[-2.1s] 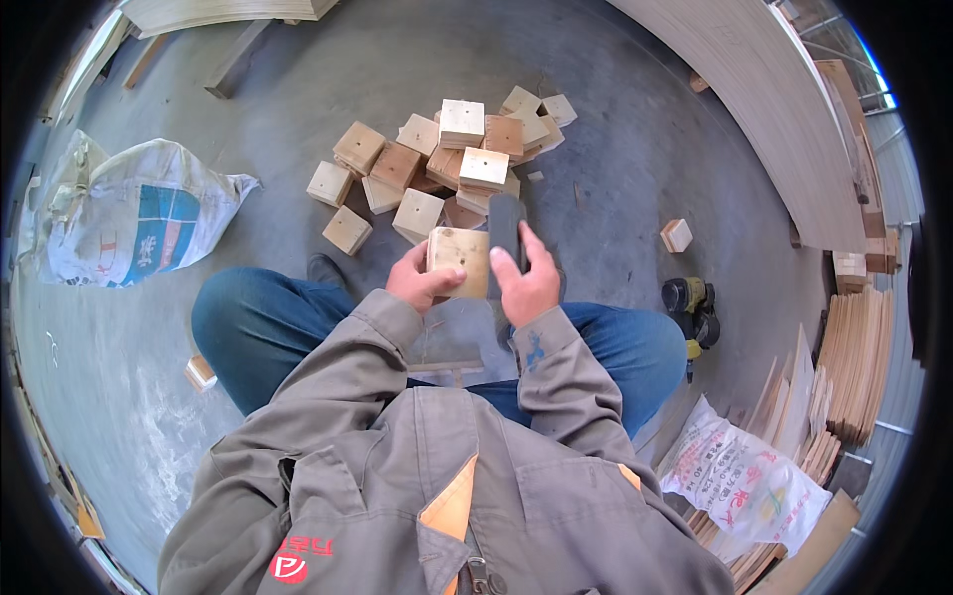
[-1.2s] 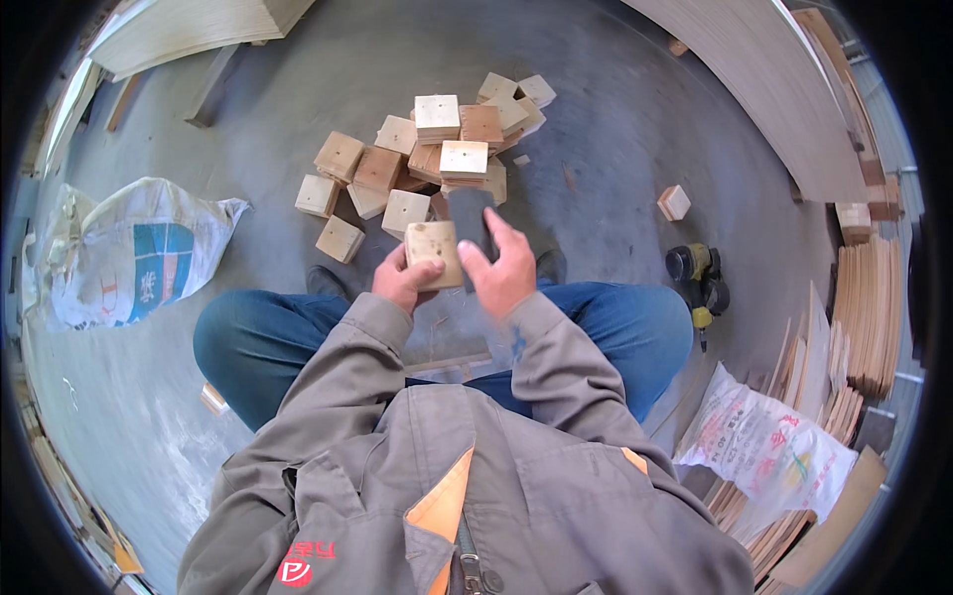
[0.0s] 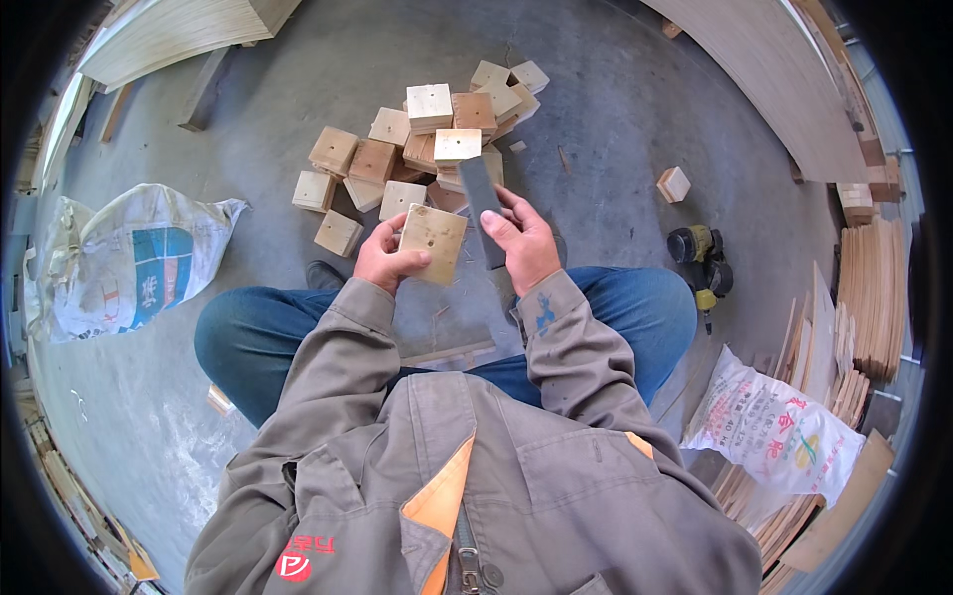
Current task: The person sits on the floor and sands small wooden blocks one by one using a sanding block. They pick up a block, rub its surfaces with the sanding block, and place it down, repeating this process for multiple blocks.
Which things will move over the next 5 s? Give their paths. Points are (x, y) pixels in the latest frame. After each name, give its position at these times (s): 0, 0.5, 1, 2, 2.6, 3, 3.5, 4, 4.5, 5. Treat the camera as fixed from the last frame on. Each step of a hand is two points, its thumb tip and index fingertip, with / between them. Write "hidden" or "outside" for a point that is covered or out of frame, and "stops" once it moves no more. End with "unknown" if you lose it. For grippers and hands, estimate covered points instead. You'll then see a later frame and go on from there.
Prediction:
pale wooden block with knots: (432, 242) (414, 226) (414, 225) (399, 223) (413, 234) (407, 228) (406, 231) (408, 233) (420, 236) (446, 248)
dark gray sanding block: (482, 208) (467, 225) (464, 229) (456, 255) (460, 235) (456, 252) (453, 254) (451, 252) (468, 238) (505, 209)
left hand: (424, 258)/(413, 213) (386, 223)/(373, 209) (395, 223)/(398, 217) (398, 228)/(393, 216) (415, 240)/(410, 225) (406, 232)/(405, 224) (408, 234)/(405, 227) (411, 236)/(406, 225) (419, 240)/(421, 228) (443, 259)/(446, 228)
right hand: (486, 215)/(491, 187) (474, 231)/(472, 202) (465, 233)/(466, 204) (450, 275)/(469, 224) (453, 256)/(474, 209) (449, 276)/(471, 222) (445, 279)/(466, 224) (445, 280)/(464, 224) (458, 262)/(482, 213) (497, 213)/(513, 190)

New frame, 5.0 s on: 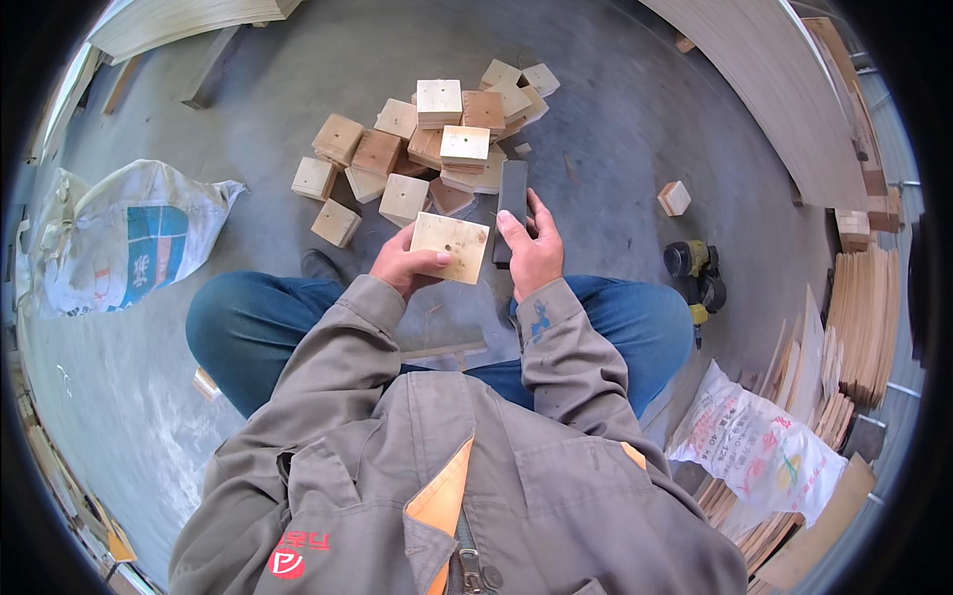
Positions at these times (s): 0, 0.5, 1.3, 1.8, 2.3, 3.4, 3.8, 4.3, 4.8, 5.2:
pale wooden block with knots: (448, 247) (429, 237) (404, 225) (442, 257) (440, 251) (433, 248) (413, 229) (407, 226) (404, 225) (448, 259)
dark gray sanding block: (511, 211) (480, 217) (478, 224) (488, 216) (484, 216) (471, 216) (462, 245) (459, 252) (456, 256) (518, 207)
left hand: (445, 258)/(450, 226) (418, 228)/(394, 204) (397, 218)/(403, 210) (439, 253)/(448, 234) (436, 248)/(448, 231) (433, 244)/(442, 232) (414, 224)/(412, 217) (410, 225)/(407, 215) (405, 221)/(402, 211) (451, 261)/(451, 231)
right hand: (503, 215)/(520, 193) (478, 234)/(486, 197) (470, 237)/(481, 202) (485, 214)/(490, 195) (477, 221)/(490, 199) (469, 224)/(480, 194) (457, 254)/(470, 218) (454, 267)/(472, 222) (453, 270)/(470, 226) (518, 204)/(530, 187)

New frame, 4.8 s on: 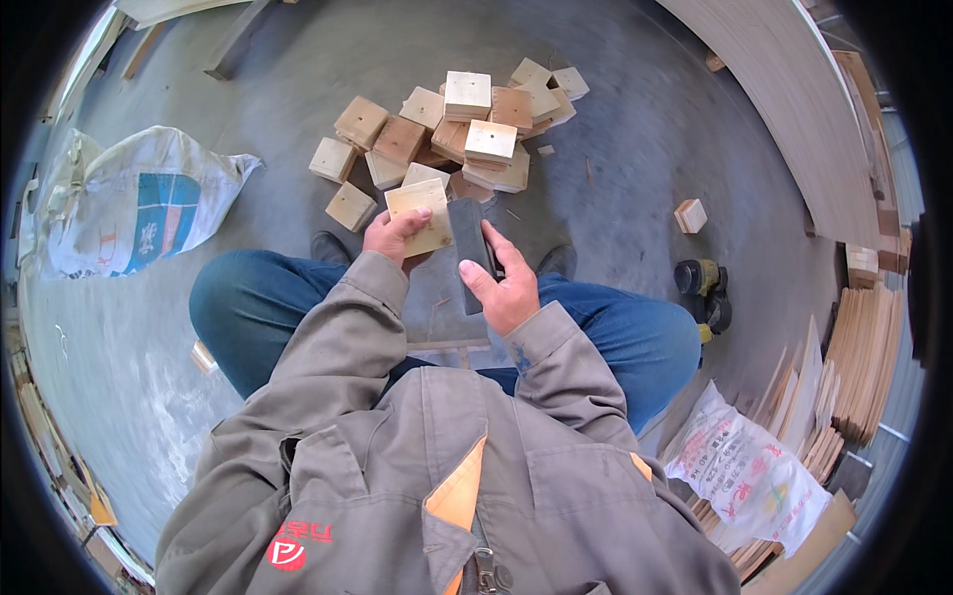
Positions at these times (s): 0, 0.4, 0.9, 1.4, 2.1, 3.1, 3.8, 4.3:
pale wooden block with knots: (420, 217) (463, 255) (462, 252) (456, 234) (448, 231) (442, 222) (402, 201) (410, 196)
dark gray sanding block: (471, 253) (537, 209) (511, 212) (513, 208) (495, 211) (508, 210) (475, 239) (490, 224)
left hand: (421, 213)/(418, 203) (466, 258)/(467, 227) (457, 267)/(456, 215) (453, 269)/(435, 203) (455, 267)/(435, 197) (427, 242)/(450, 196) (369, 180)/(390, 183) (389, 189)/(401, 193)
right hand: (467, 267)/(487, 224) (537, 206)/(550, 190) (513, 217)/(518, 189) (507, 225)/(525, 190) (491, 232)/(510, 185) (511, 216)/(516, 185) (471, 248)/(488, 213) (494, 222)/(498, 202)

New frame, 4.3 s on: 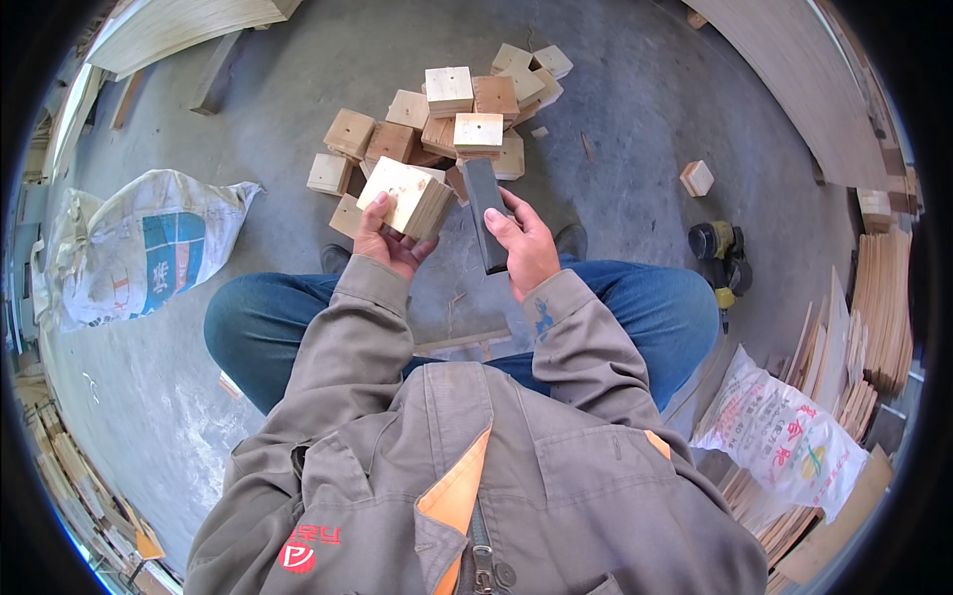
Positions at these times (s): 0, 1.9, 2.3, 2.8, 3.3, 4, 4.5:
pale wooden block with knots: (405, 198) (426, 197) (440, 201) (426, 209) (448, 220) (428, 204) (438, 211)
dark gray sanding block: (487, 214) (511, 200) (507, 194) (481, 212) (503, 206) (514, 199) (494, 201)
left hand: (381, 195)/(396, 196) (381, 196)/(435, 219) (411, 205)/(436, 213) (419, 211)/(411, 193) (440, 230)/(421, 180) (414, 222)/(398, 156) (441, 245)/(418, 174)
right hand: (489, 212)/(493, 191) (529, 190)/(514, 181) (512, 195)/(512, 173) (480, 222)/(489, 189) (503, 200)/(509, 183) (510, 203)/(524, 185) (506, 196)/(501, 178)

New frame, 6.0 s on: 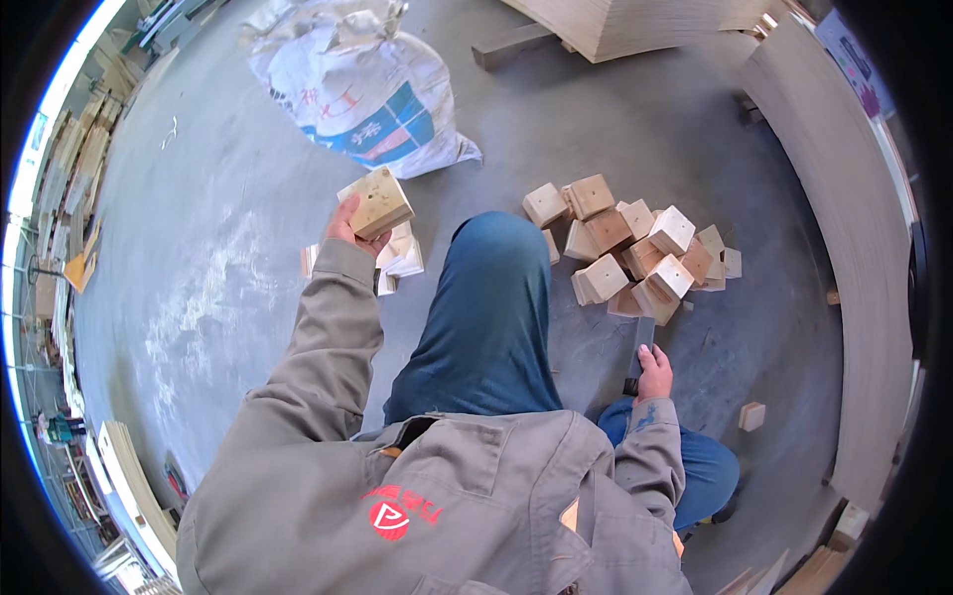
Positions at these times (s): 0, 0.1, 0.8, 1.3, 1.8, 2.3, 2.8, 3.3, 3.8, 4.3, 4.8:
pale wooden block with knots: (375, 202) (371, 216) (331, 286) (341, 263) (336, 265) (349, 258) (349, 258) hidden hidden hidden hidden
dark gray sanding block: (640, 351) (643, 353) (635, 362) (633, 372) (621, 363) (620, 370) (616, 354) (630, 342) (638, 340) (632, 337) (633, 334)
tan layered plywood block: (549, 247) (549, 247) (549, 247) (549, 247) (549, 247) (549, 247) (549, 247) (549, 247) (546, 251) (535, 262) (542, 279)
left hand: (352, 194)/(364, 195) (345, 211)/(362, 215) (317, 286)/(330, 293) (331, 272)/(349, 281) (339, 279)/(334, 293) (338, 269)/(338, 274) (331, 218)/(323, 221) (521, 143)/(518, 108) (537, 264)/(531, 226) (525, 267)/(520, 239) (531, 289)/(528, 255)
right hand: (642, 346)/(647, 342) (642, 349)/(647, 345) (634, 356)/(641, 355) (629, 365)/(638, 363) (623, 362)/(633, 359) (615, 362)/(632, 359) (615, 354)/(630, 351) (629, 341)/(643, 334) stops

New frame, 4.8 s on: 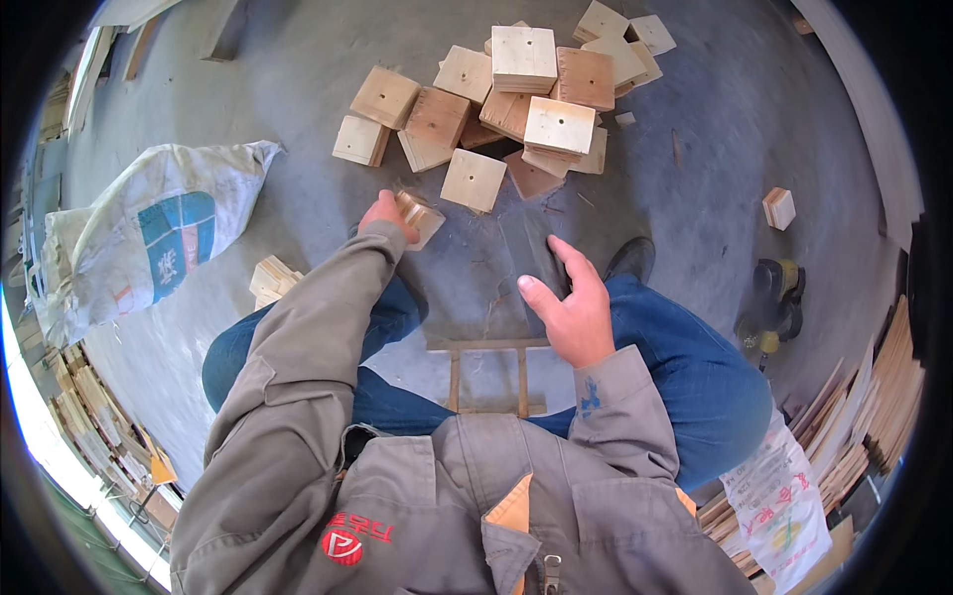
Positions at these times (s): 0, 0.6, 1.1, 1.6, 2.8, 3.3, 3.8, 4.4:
dark gray sanding block: (533, 265) (580, 259) (549, 380) (585, 296) (555, 306) (543, 320) (558, 334) (549, 336)
tan layered plywood block: (418, 220) (429, 218) (462, 320) (473, 319) (475, 293) (468, 296) (474, 306) (474, 317)
left hand: (415, 239)/(390, 202) (410, 226)/(418, 187) (444, 332)/(457, 289) (452, 349)/(465, 279) (484, 333)/(444, 250) (493, 340)/(448, 256) (482, 338)/(455, 249) (479, 346)/(463, 258)
right hand: (526, 285)/(553, 241) (575, 283)/(601, 227) (543, 415)/(576, 356) (571, 327)/(606, 266) (548, 330)/(572, 271) (541, 349)/(566, 283) (554, 364)/(579, 300) (552, 357)/(569, 294)

